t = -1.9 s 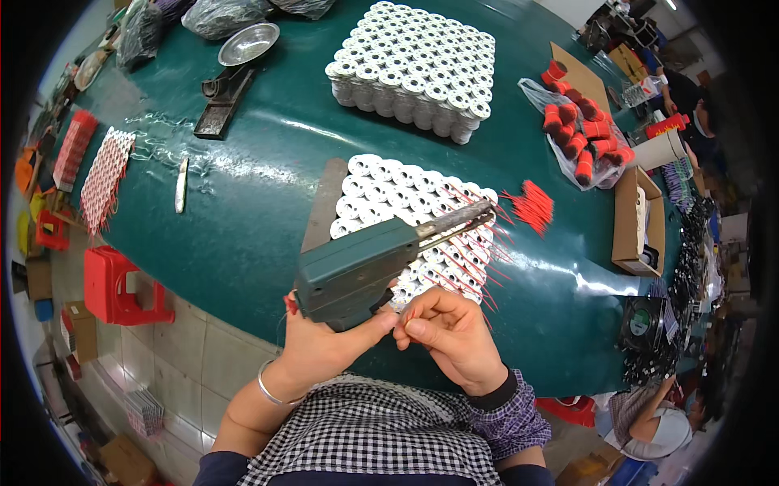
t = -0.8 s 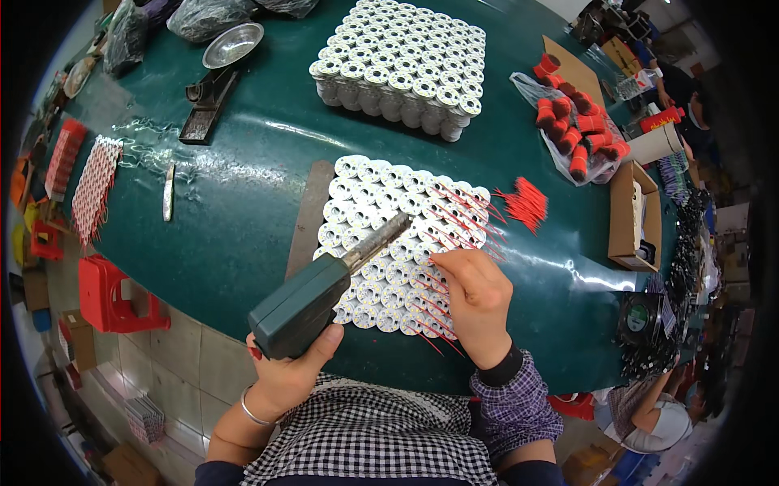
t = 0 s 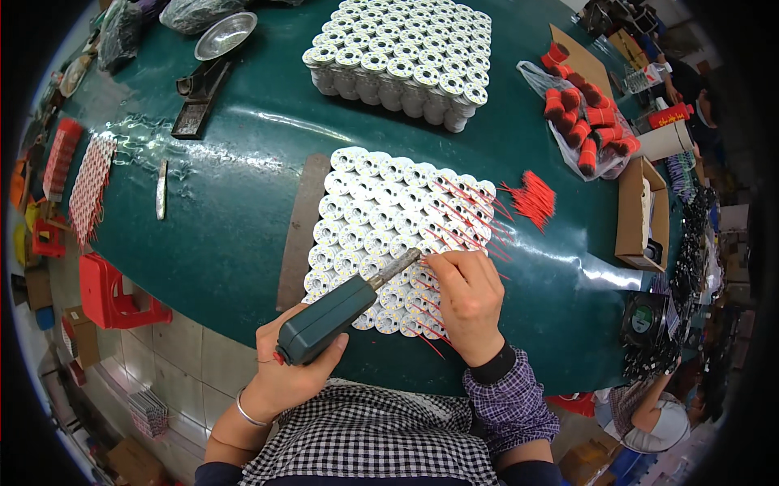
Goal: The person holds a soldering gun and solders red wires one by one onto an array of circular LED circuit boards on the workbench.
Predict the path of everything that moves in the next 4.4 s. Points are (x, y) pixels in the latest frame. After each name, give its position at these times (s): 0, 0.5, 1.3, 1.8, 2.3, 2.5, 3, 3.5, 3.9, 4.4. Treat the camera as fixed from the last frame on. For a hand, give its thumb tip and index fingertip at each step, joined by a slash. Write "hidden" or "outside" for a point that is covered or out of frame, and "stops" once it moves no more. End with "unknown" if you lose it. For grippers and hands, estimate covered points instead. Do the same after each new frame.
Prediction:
dark green soldering gun: (336, 313) (330, 314) (313, 328) (315, 328) (291, 333) (294, 333) (305, 338) (308, 338) (295, 341) (298, 351)
small bunch of red wires: (425, 258) (424, 258) (407, 272) (407, 270) (409, 273) (405, 271) (400, 278) (401, 274) (406, 274) (401, 296)
left hand: (345, 338)/(339, 318) (341, 341)/(335, 322) (323, 352)/(318, 331) (322, 350)/(318, 333) (308, 355)/(298, 332) (308, 355)/(298, 333) (313, 358)/(307, 339) (313, 357)/(308, 344) (306, 360)/(301, 343) (310, 370)/(303, 351)
right hand: (442, 273)/(436, 259) (441, 277)/(435, 258) (424, 288)/(419, 271) (424, 289)/(418, 270) (426, 292)/(419, 272) (422, 297)/(412, 278) (416, 291)/(410, 279) (413, 289)/(410, 279) (423, 294)/(415, 278) (415, 314)/(409, 301)

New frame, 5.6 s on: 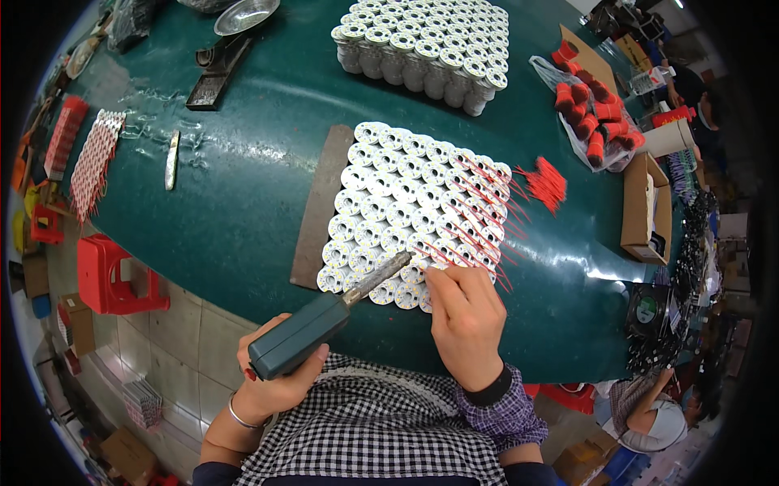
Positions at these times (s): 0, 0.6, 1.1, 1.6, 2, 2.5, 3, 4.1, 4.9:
dark green soldering gun: (309, 329) (334, 304) (326, 304) (285, 293) (286, 291) (286, 298) (287, 300) (262, 308) (315, 348)
small bunch of red wires: (424, 270) (425, 245) (425, 245) hidden hidden hidden hidden hidden hidden
small bunch of red wires: hidden hidden hidden hidden hidden hidden (549, 184) (535, 242) (419, 299)
left hand: (323, 349)/(317, 332) (340, 327)/(333, 312) (335, 328)/(331, 312) (309, 319)/(294, 292) (308, 317)/(294, 293) (309, 324)/(294, 297) (311, 326)/(295, 296) (296, 347)/(284, 305) (324, 369)/(320, 350)
right hand: (438, 289)/(436, 272) (436, 260)/(434, 249) (434, 258)/(435, 250) (545, 216)/(545, 209) (548, 181)/(551, 175) (553, 182)/(552, 179) (552, 188)/(551, 184) (545, 250)/(544, 245) (436, 317)/(430, 297)

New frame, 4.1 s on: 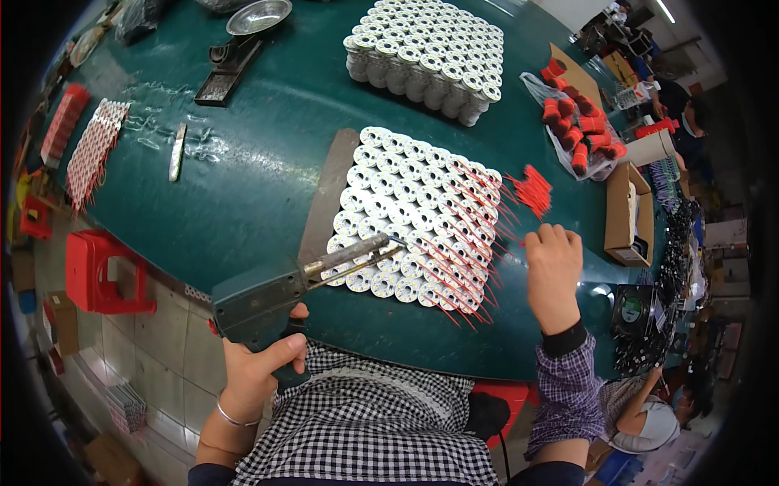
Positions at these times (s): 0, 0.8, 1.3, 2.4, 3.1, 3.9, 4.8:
dark green soldering gun: (265, 299) (315, 342) (321, 345) (322, 346) (304, 352) (298, 357) (300, 349)
small bunch of red wires: (523, 243) (416, 295) (414, 295) hidden (411, 298) (407, 299) (406, 302)
left hand: (299, 338)/(287, 296) (324, 363)/(320, 344) (327, 363)/(317, 351) (326, 364)/(318, 350) (316, 369)/(309, 351) (313, 372)/(305, 357) (311, 365)/(306, 345)
right hand: (533, 250)/(532, 246) (433, 312)/(427, 292) (431, 313)/(426, 293) unknown

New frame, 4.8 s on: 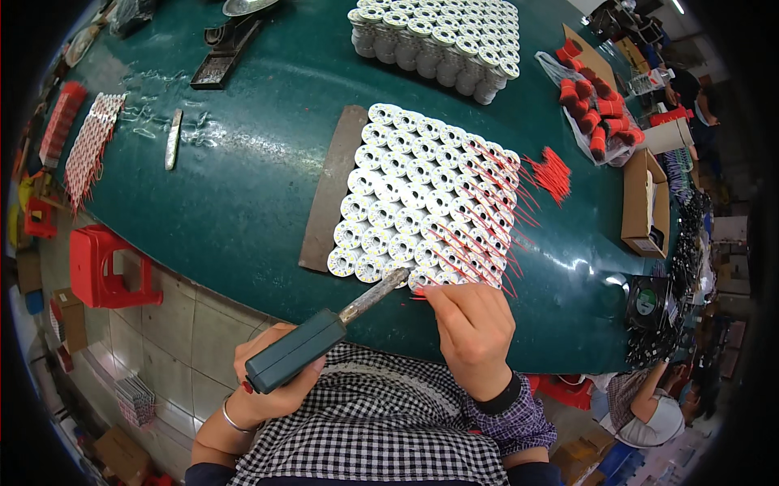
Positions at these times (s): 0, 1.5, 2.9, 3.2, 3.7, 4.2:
dark green soldering gun: (307, 344) (313, 331) (295, 319) (299, 312) (304, 322) (310, 321)
small bunch of red wires: (420, 293) (427, 264) (432, 258) (428, 249) (409, 254) (408, 254)
left hand: (319, 360)/(313, 340) (324, 352)/(320, 329) (317, 341)/(311, 318) (316, 332)/(311, 309) (314, 338)/(308, 318) (319, 339)/(310, 324)
right hand: (440, 306)/(436, 288) (445, 282)/(442, 264) (451, 276)/(447, 256) (449, 266)/(443, 246) (430, 272)/(422, 251) (427, 272)/(422, 249)

